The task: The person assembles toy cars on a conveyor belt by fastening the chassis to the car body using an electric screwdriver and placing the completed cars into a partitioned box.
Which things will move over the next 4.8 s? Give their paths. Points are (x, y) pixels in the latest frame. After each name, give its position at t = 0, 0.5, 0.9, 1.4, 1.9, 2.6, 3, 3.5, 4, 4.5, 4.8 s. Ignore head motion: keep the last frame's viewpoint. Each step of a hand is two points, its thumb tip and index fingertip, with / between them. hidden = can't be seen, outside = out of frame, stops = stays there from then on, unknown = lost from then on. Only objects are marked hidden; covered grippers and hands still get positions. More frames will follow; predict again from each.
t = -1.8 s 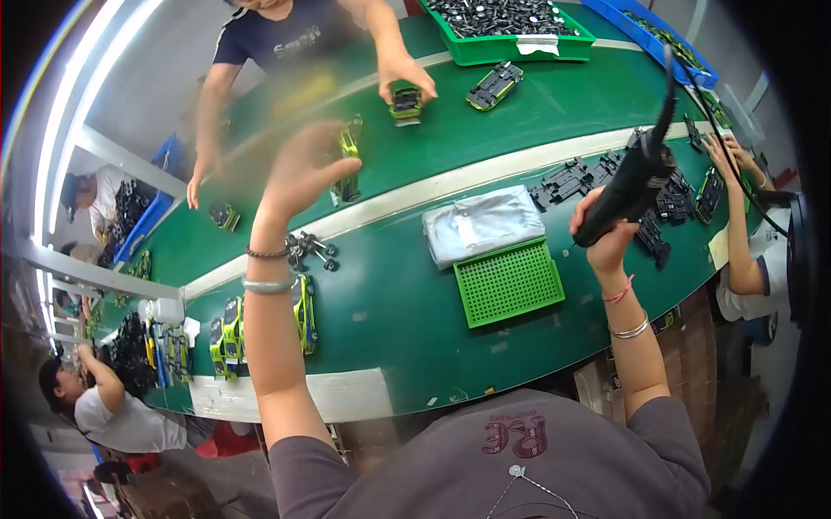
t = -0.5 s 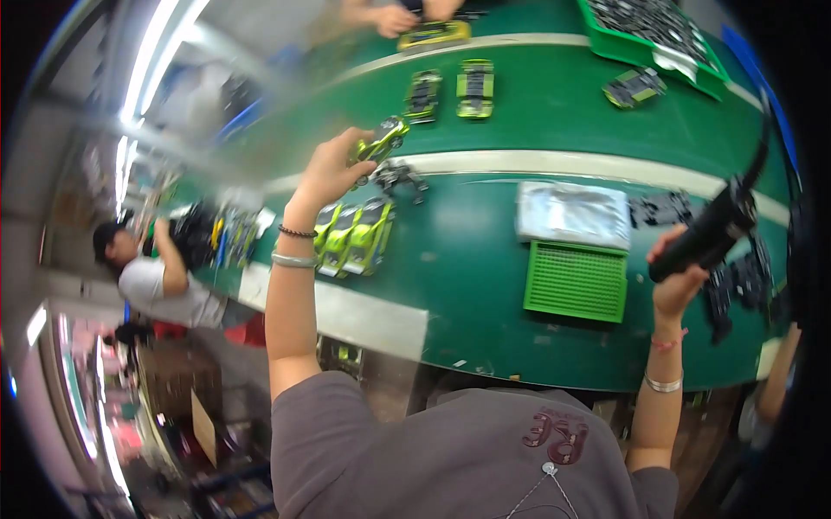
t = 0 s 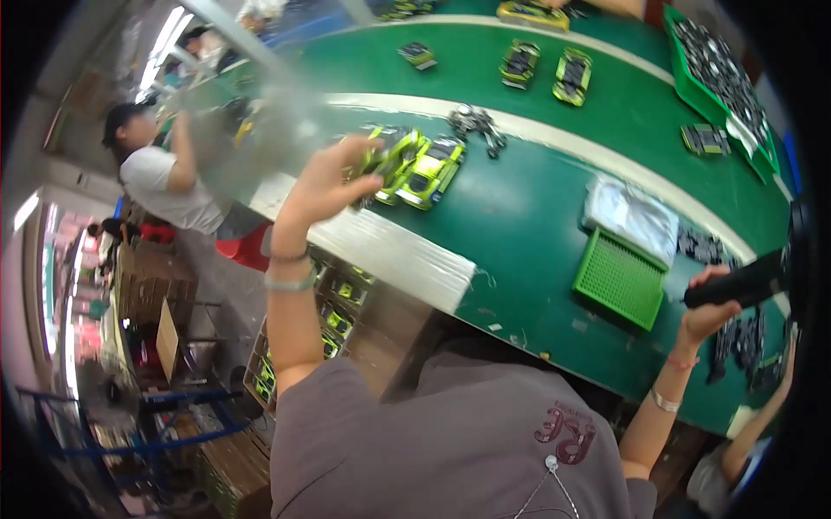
black electric screwdriver: (740, 283) (741, 291) (742, 290) (700, 280) (686, 317) stops
lime green and black toy car: (383, 161) (531, 212) (531, 204) (483, 198) (600, 215) (599, 227) (592, 237) (609, 234) (606, 237) (599, 229) (599, 234)
left hand: (380, 189)/(379, 156) (522, 224)/(524, 175) (521, 237)/(531, 206) (456, 185)/(481, 165) (601, 190)/(612, 184) (594, 213)/(599, 187) (585, 211)/(585, 198) (603, 238)/(609, 201) (596, 236)/(595, 198) (598, 231)/(601, 205) (599, 238)/(601, 210)
right hand: (737, 315)/(712, 270) (738, 323)/(715, 274) (738, 320)/(712, 273) (692, 299)/(701, 320) (649, 244)/(663, 217) (608, 232)/(616, 211) (593, 244)/(615, 219) (625, 231)/(629, 204) (625, 235)/(643, 212) (609, 238)/(612, 215) (605, 240)/(609, 221)

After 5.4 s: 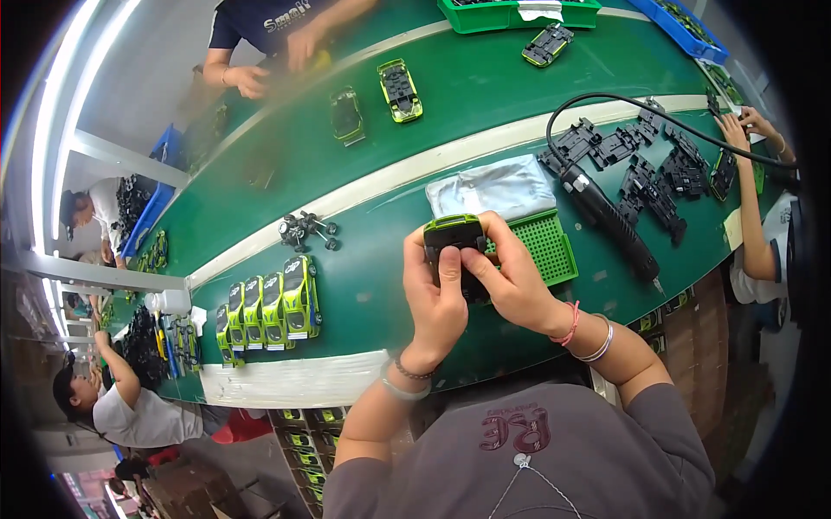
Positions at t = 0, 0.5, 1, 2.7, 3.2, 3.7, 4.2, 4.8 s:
lime green and black toy car: (458, 256) (470, 239) (439, 224) (462, 229) (459, 234) (444, 178) (372, 150) (516, 104)
left hand: (453, 246)/(446, 224) (417, 244)/(451, 219) (389, 232)/(434, 214) (432, 243)/(449, 212) (453, 245)/(450, 213) (451, 196)/(431, 156) (368, 168)/(361, 146) (520, 107)/(520, 93)
right hand: (466, 253)/(459, 233) (484, 229)/(482, 187) (465, 273)/(473, 216) (475, 243)/(467, 199) (465, 251)/(465, 211) (486, 293)/(476, 246) (542, 217)/(537, 213) (551, 203)/(550, 201)

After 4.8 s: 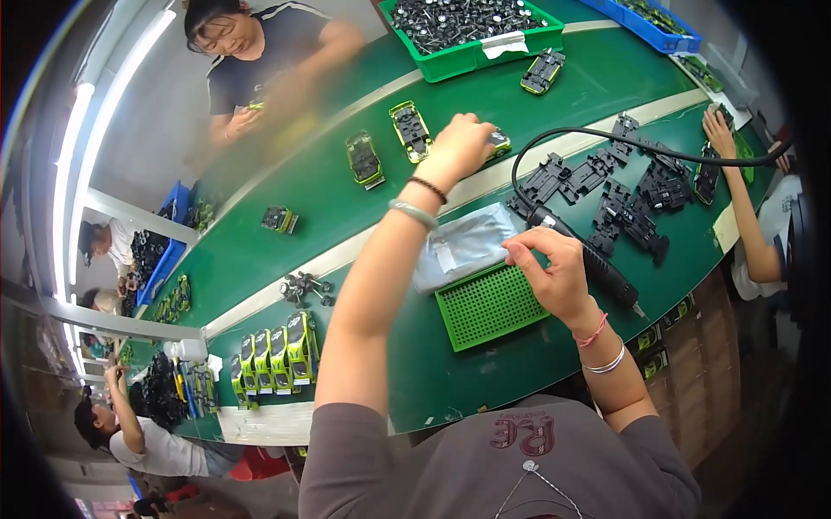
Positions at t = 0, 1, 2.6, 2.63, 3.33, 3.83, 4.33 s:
black electric screwdriver: (591, 262) (591, 262) (591, 262) (591, 262) (591, 262) (570, 246) (570, 242)
lime green and black toy car: (486, 147) (285, 256) outside outside hidden hidden hidden
lime green and black toy car: (279, 221) (279, 221) (279, 221) (279, 221) (279, 221) (279, 221) (302, 199)
left hand: (489, 149)/(489, 135) (278, 242)/(270, 241) outside outside outside (236, 326)/(221, 317) (281, 215)/(281, 194)
right hand: (511, 249)/(512, 246) (514, 248)/(512, 249) (550, 206)/(532, 202) (548, 205)/(531, 200) (603, 207)/(594, 195) (594, 262)/(607, 233) (588, 266)/(604, 240)

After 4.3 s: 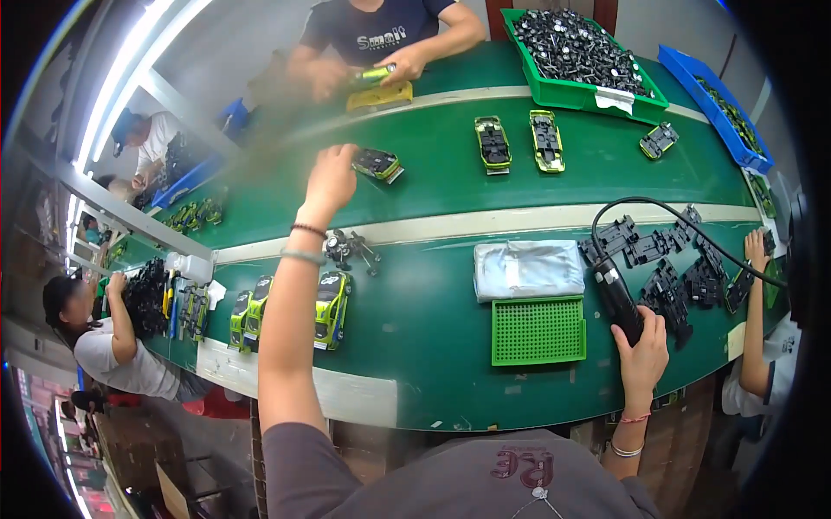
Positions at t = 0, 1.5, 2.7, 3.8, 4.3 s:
black electric screwdriver: (619, 301) (676, 310) (603, 272) (657, 310) (652, 309)
lime green and black toy car: (375, 163) (535, 263) (531, 260) (524, 260) (524, 260)
left hand: (347, 171)/(356, 150) (518, 286)/(534, 253) (519, 286)/(532, 257) (531, 303)/(536, 296) (535, 304)/(530, 299)
right hand: (620, 328)/(641, 310) (677, 355)/(641, 288) (621, 327)/(554, 267) (679, 391)/(621, 277) (675, 386)/(614, 279)

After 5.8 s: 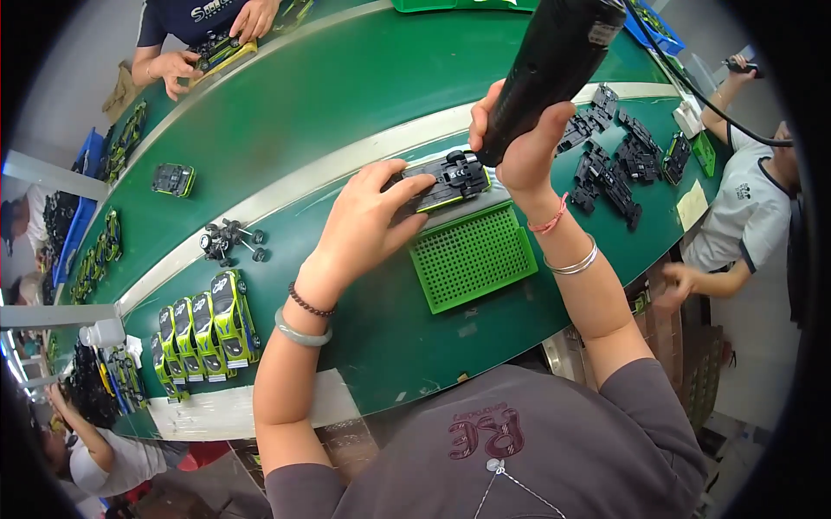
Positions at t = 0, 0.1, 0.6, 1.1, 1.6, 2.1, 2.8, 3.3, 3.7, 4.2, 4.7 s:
black electric screwdriver: (545, 71) (546, 76) (572, 171) (552, 168) (539, 81) (413, 79) (379, 93) (420, 71) (598, 153) (591, 160) (589, 159)
lime green and black toy car: (439, 183) (439, 181) (437, 179) (433, 179) (420, 186) (426, 188) (424, 184) (423, 181) (275, 124) (369, 87) (473, 58)
left hand: (419, 217)/(427, 178) (420, 216)/(428, 177) (421, 213)/(430, 176) (418, 216)/(429, 175) (392, 226)/(379, 169) (396, 223)/(386, 174) (394, 225)/(386, 176) (395, 219)/(381, 168) (277, 105)/(269, 77) (401, 55)/(388, 30) (469, 71)/(471, 56)
right hand: (579, 114)/(483, 100) (581, 117)/(485, 98) (608, 235)/(490, 179) (580, 236)/(474, 183) (617, 170)/(415, 100) (449, 134)/(358, 132) (410, 135)/(352, 152) (477, 90)/(374, 108) (629, 203)/(552, 161) (613, 198)/(542, 172) (605, 199)/(535, 168)

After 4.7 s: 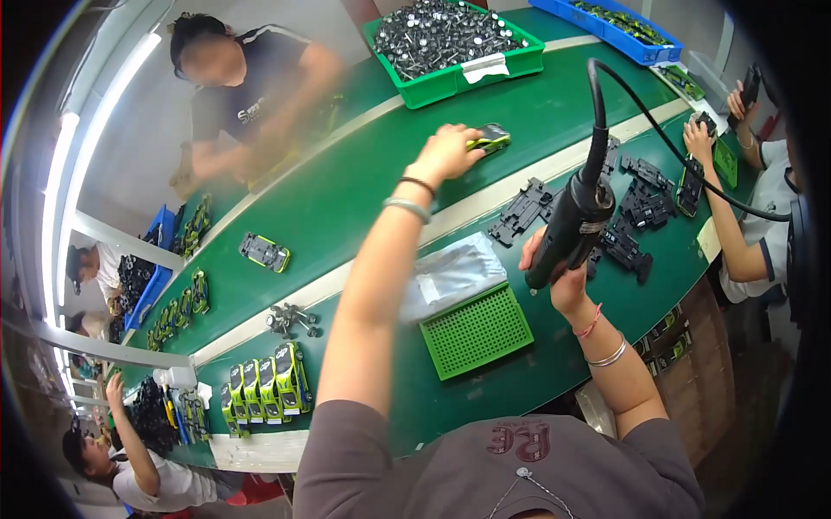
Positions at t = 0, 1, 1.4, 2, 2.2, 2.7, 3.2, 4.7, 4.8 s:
black electric screwdriver: (570, 231) (566, 193) (547, 189) (577, 208) (580, 220) (589, 218) (584, 218) stops
lime green and black toy car: (482, 141) (265, 388) outside hidden hidden hidden hidden hidden hidden
left hand: (480, 155)/(481, 139) (311, 398)/(239, 377) outside outside (257, 482)/(249, 480) (287, 285)/(278, 278) (364, 288)/(357, 286) (299, 243)/(304, 213) (292, 239)/(298, 207)
right hand: (580, 269)/(529, 247) (589, 215)/(541, 193) (563, 210)/(517, 190) (604, 246)/(541, 209) (573, 252)/(545, 221) (543, 242)/(549, 242) (542, 243)/(549, 236) stops

